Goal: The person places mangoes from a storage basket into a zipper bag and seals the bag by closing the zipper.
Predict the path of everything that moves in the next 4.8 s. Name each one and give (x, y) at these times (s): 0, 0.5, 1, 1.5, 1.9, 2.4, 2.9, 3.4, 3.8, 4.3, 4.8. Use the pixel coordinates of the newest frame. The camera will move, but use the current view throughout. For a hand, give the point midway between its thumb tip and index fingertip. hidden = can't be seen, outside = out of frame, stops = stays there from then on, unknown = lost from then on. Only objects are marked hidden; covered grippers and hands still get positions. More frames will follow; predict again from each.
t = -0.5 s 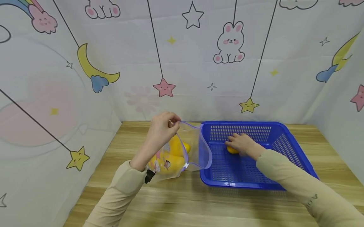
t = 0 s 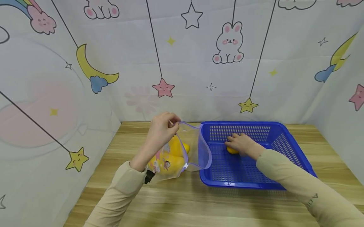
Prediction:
yellow mango: (234, 148) (235, 149) (235, 148) (236, 144) (237, 142) (235, 144) (231, 146) (224, 148) (217, 150) (205, 150) (197, 155)
right hand: (228, 147) (228, 148) (229, 148) (229, 143) (229, 142) (226, 144) (222, 147) (215, 148) (207, 151) (198, 152) (191, 155)

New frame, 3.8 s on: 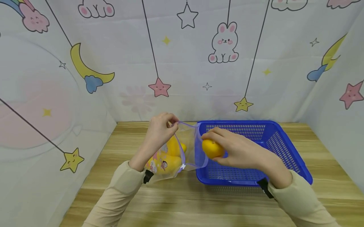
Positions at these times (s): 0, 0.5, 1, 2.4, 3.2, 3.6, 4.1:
yellow mango: (213, 148) (201, 149) (193, 153) (186, 161) (186, 161) (186, 161) (183, 169)
left hand: (175, 124) (175, 124) (176, 124) (177, 125) (177, 126) (177, 127) (180, 133)
right hand: (204, 150) (194, 151) (187, 154) (200, 137) (194, 133) stops

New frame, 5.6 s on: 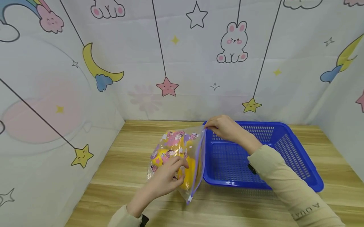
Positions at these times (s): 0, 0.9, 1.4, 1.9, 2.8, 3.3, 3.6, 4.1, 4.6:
clear zipper bag with purple seal: (178, 159) (178, 158) (178, 157) (178, 156) (179, 149) (179, 147) (177, 145) (174, 144) (173, 144)
yellow mango: (187, 173) (188, 172) (187, 172) (182, 170) (179, 164) (173, 161) (168, 158) (164, 154) (162, 152)
left hand: (183, 171) (187, 196) (181, 194) (175, 188) (163, 173) (155, 161) (149, 155) (143, 148) (141, 145)
right hand: (203, 128) (201, 128) (201, 127) (202, 125) (202, 121) (203, 120) (204, 119) (207, 120) (208, 122)

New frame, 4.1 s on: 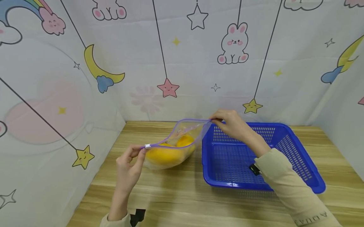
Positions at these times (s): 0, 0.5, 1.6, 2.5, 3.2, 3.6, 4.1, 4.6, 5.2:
right hand: (207, 121) (209, 123) (211, 125) (211, 129) (192, 133) (170, 135) (151, 140) (145, 142) (145, 144)

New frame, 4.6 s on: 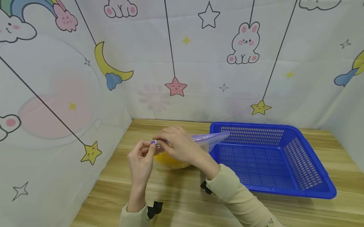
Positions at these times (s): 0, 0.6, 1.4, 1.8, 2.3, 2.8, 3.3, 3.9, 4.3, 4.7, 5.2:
right hand: (153, 140) (154, 142) (155, 142) (158, 141) (159, 141) (160, 141) (162, 141) (164, 141) (166, 141) (167, 141) (169, 141)

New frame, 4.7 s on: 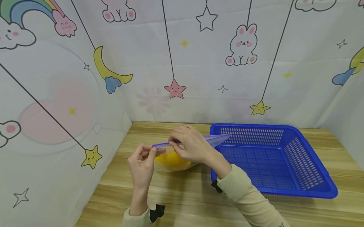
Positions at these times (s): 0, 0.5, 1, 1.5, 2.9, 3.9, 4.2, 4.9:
right hand: (168, 143) (169, 143) (171, 143) (173, 143) (179, 141) (184, 140) (186, 140) (188, 139)

